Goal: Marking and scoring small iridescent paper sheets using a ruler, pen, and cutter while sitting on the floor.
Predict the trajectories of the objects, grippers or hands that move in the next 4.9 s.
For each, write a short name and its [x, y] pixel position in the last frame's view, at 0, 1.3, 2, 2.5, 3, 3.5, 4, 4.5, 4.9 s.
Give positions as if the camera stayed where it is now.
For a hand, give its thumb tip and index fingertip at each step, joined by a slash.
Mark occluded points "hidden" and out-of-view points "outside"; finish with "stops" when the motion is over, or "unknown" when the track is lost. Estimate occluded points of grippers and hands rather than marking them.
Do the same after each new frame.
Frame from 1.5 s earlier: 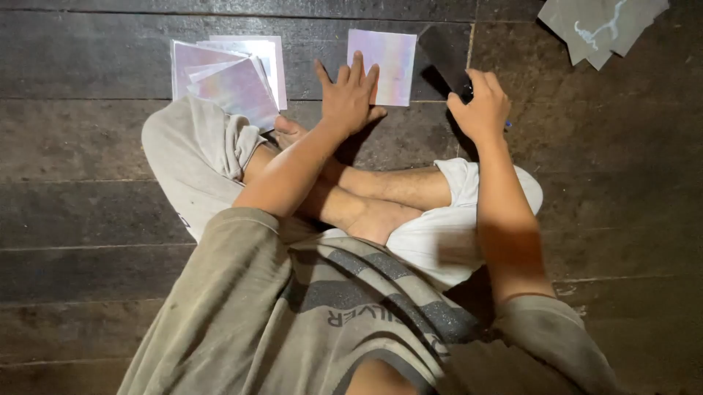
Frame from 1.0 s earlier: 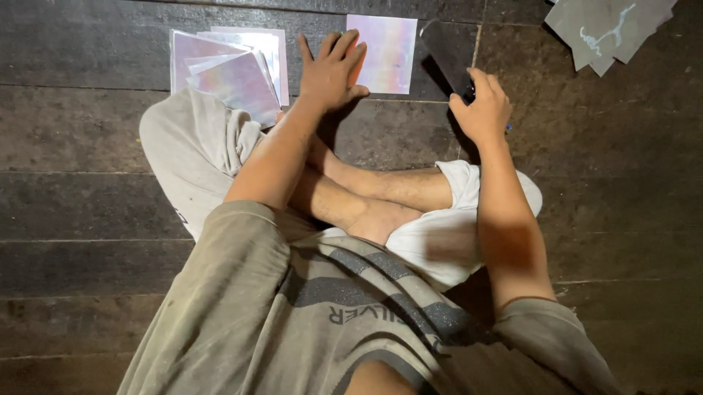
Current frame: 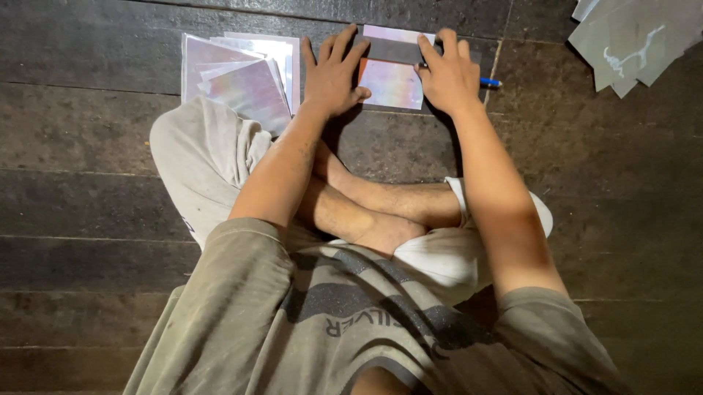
dark metal ruler: [413, 54] [405, 34] [409, 33] [410, 36] [413, 33] [417, 59] [460, 82] [458, 64] [453, 59]
blue pen: [481, 81] [476, 59] [430, 42] [394, 57] [468, 60] [469, 85] [523, 139] [509, 143] [508, 138]
iridescent square sheet: [393, 68] [393, 68] [393, 68] [393, 68] [393, 68] [393, 68] [388, 60] [389, 72] [393, 86]
left hand: [363, 92]/[363, 41] [379, 73]/[368, 25] [368, 28]/[354, 17] [368, 30]/[346, 12] [368, 29]/[354, 15] [368, 61]/[371, 50] [370, 77]/[378, 32] [375, 106]/[376, 68] [388, 118]/[378, 86]
right hand: [421, 67]/[421, 38] [419, 45]/[410, 29] [439, 28]/[442, 33] [394, 56]/[405, 62] [469, 57]/[483, 61] [463, 80]/[463, 50] [477, 112]/[489, 90] [464, 108]/[484, 77] [460, 102]/[477, 74]

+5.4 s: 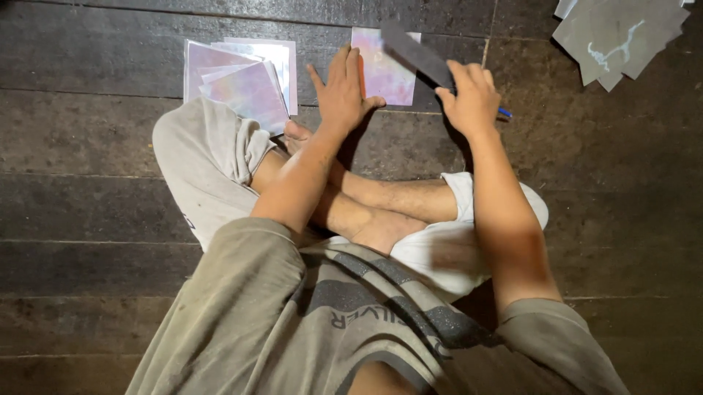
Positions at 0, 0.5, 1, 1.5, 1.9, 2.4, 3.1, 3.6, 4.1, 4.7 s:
dark metal ruler: [428, 61] [394, 50] [392, 36] [397, 37] [395, 33] [399, 48] [456, 84] [450, 71] [415, 63] [405, 45]
blue pen: [498, 111] [468, 78] [468, 62] [397, 59] [404, 55] [486, 80] [514, 150] [501, 123] [489, 96] [472, 70]
left hand: [392, 100]/[353, 50] [386, 101]/[353, 44] [354, 36]/[349, 32] [358, 38]/[348, 6] [360, 33]/[347, 18] [361, 63]/[357, 33] [370, 105]/[381, 62] [380, 100]/[370, 60] [379, 89]/[360, 38] [374, 88]/[359, 45]
right hand: [443, 91]/[450, 63] [413, 69]/[408, 49] [414, 46]/[412, 26] [391, 60]/[400, 59] [398, 52]/[405, 56] [478, 74]/[480, 58] [470, 116]/[482, 93] [460, 110]/[473, 83] [439, 82]/[436, 55] [418, 60]/[417, 39]

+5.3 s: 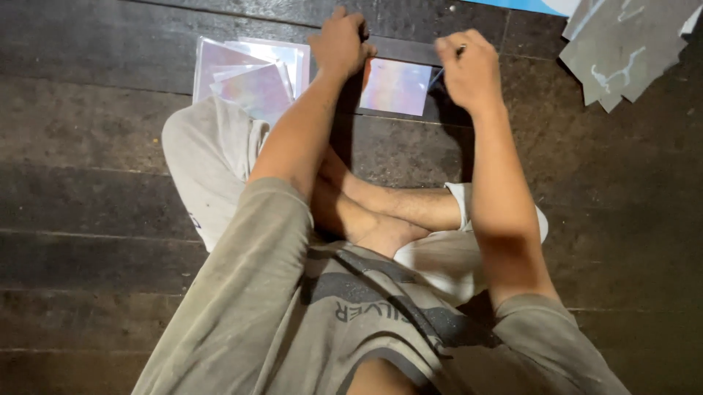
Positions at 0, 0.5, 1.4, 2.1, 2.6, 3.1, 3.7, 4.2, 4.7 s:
dark metal ruler: [409, 52] [399, 50] [436, 115] [443, 158] [443, 158] [443, 158] [443, 158] [443, 158] [457, 120]
blue pen: [445, 68] [401, 63] [508, 121] [441, 131] [482, 157] [497, 163] [501, 172] [529, 141] [500, 129]
iridescent square sheet: [397, 78] [397, 78] [397, 78] [406, 93] [428, 103] [443, 123] [443, 129] [579, 34] [579, 34]
iridescent square sheet: [253, 95] [253, 95] [253, 95] [253, 95] [253, 95] [253, 95] [253, 95] [253, 95] [296, 72]
left hand: [369, 50]/[360, 38] [371, 51]/[360, 39] [391, 117]/[387, 110] [388, 90]/[357, 66] [401, 112]/[405, 93] [418, 146]/[414, 126] [414, 147]/[419, 123] [298, 52]/[276, 16] [289, 62]/[236, 8]
right hand: [443, 46]/[443, 48] [399, 61]/[410, 67] [502, 109]/[503, 101] [427, 113]/[434, 89] [476, 125]/[478, 123] [515, 129]/[510, 126] [501, 138]/[501, 144] [524, 94]/[548, 85] [450, 128]/[452, 109]

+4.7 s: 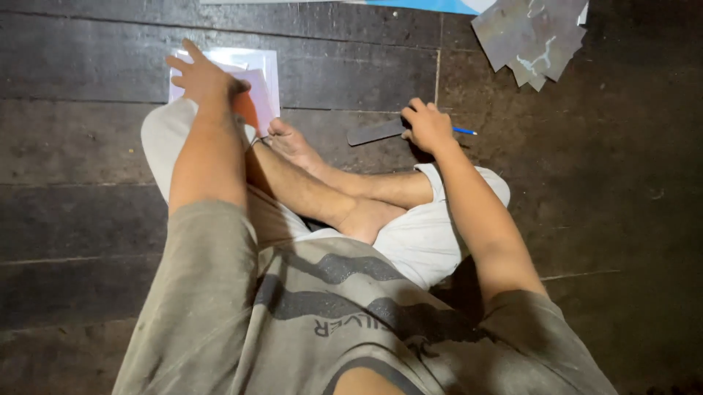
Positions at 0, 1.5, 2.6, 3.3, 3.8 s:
dark metal ruler: [395, 127] [473, 107] [360, 65] [353, 57] [360, 60]
blue pen: [454, 129] [447, 124] [426, 96] [398, 73] [366, 83]
iridescent square sheet: [244, 99] [322, 114] [357, 89] stops
left hand: [243, 89]/[183, 43] [284, 75]/[294, 68] [355, 116]/[330, 65] [332, 67]/[321, 53] [334, 67]/[321, 55]
right hand: [407, 133]/[406, 116] [431, 119]/[445, 106] [375, 84]/[375, 65] [394, 57]/[387, 53] [369, 85]/[380, 88]

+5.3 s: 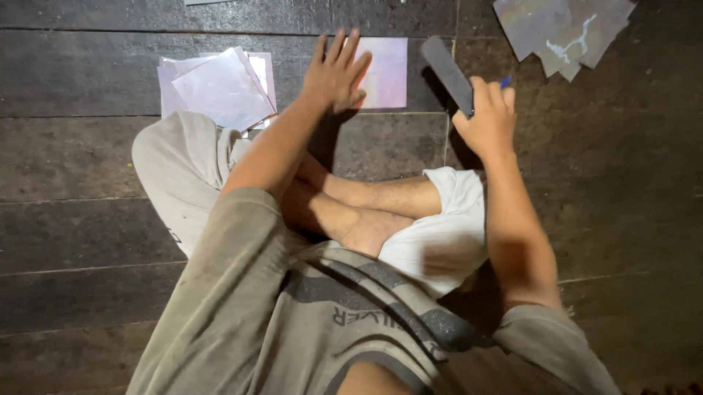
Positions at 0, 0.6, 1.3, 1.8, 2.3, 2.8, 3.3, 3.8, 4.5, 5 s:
dark metal ruler: [455, 83] [445, 66] [398, 64] [378, 45] [390, 44] [387, 42] [389, 42] [389, 43] [412, 100] [460, 69]
blue pen: [500, 88] [461, 103] [429, 36] [426, 16] [388, 74] [378, 60] [381, 62] [461, 72] [478, 116] [469, 99]
left hand: [363, 90]/[366, 51] [375, 90]/[359, 52] [376, 85]/[340, 40] [350, 46]/[341, 40] [354, 45]/[339, 28] [349, 43]/[335, 28] [350, 45]/[337, 29] [347, 47]/[338, 35] [396, 109]/[389, 89] [361, 135]/[370, 112]
right hand: [465, 110]/[473, 78] [444, 98]/[458, 67] [399, 75]/[397, 51] [390, 55]/[389, 29] [387, 78]/[391, 75] [379, 61]/[385, 60] [383, 64]/[392, 66] [466, 71]/[474, 75] [427, 112]/[429, 93] [451, 102]/[467, 79]

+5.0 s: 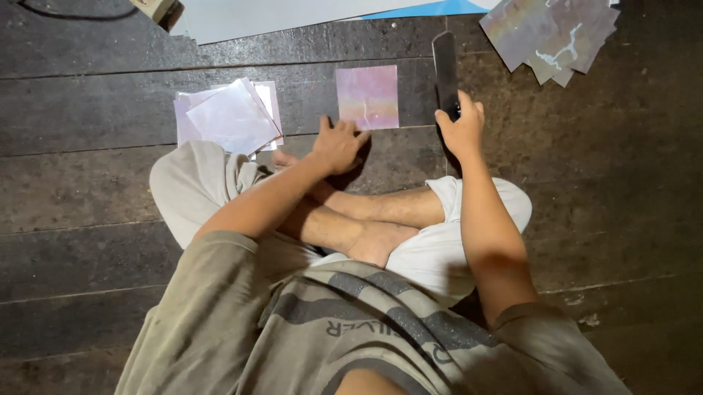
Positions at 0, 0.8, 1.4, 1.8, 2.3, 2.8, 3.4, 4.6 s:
dark metal ruler: [446, 82] [447, 77] [429, 76] [363, 72] [357, 70] [357, 66] [365, 66] [370, 73]
blue pen: [458, 110] [459, 107] [445, 93] [435, 83] [428, 77] [426, 72] [396, 67] [459, 103]
left hand: [358, 154]/[364, 131] [339, 106]/[331, 86] [356, 135]/[340, 94] [364, 132]/[323, 69] [359, 134]/[330, 73] [333, 74]/[325, 67] [333, 63]/[316, 55] [342, 93]/[322, 68]
right hand: [441, 115]/[454, 91] [435, 110]/[452, 88] [425, 111]/[441, 83] [384, 90]/[373, 71] [384, 79]/[373, 67] [381, 75]/[369, 62] [415, 50]/[403, 55] [465, 89]/[464, 84]

